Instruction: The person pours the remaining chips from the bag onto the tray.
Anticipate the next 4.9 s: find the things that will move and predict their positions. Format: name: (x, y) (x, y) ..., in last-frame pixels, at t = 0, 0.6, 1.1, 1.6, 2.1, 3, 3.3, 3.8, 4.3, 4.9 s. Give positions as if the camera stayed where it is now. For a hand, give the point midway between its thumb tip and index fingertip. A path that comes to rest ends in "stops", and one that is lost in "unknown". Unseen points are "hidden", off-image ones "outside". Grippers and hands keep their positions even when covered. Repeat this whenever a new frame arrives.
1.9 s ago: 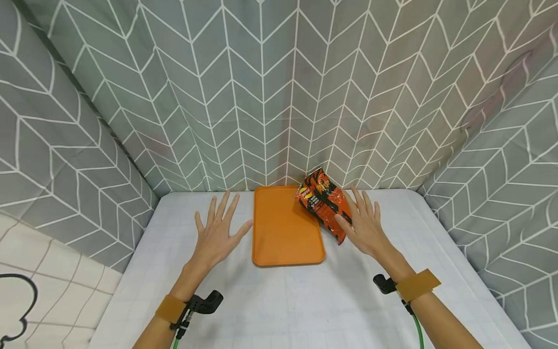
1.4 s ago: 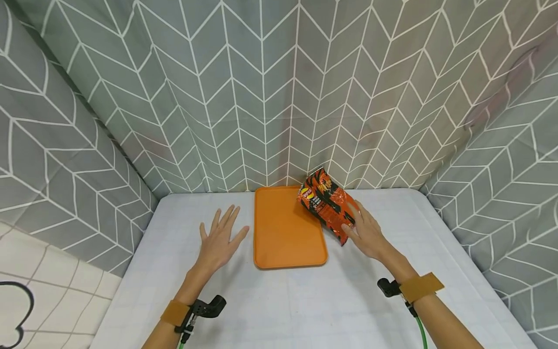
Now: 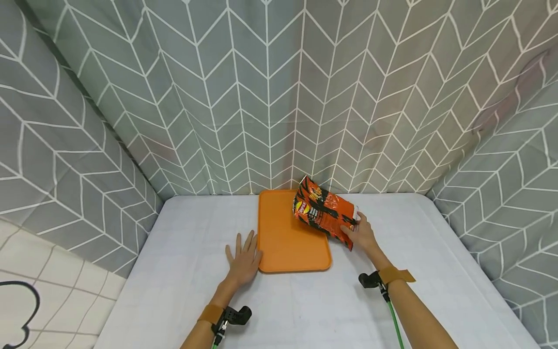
orange and black chip bag: (324, 211) (313, 216) (312, 218) (311, 222) (314, 224) (331, 205) (328, 206) (329, 209) (328, 209) (329, 205)
right hand: (351, 221) (340, 224) (341, 228) (341, 229) (343, 226) (359, 218) (363, 214) stops

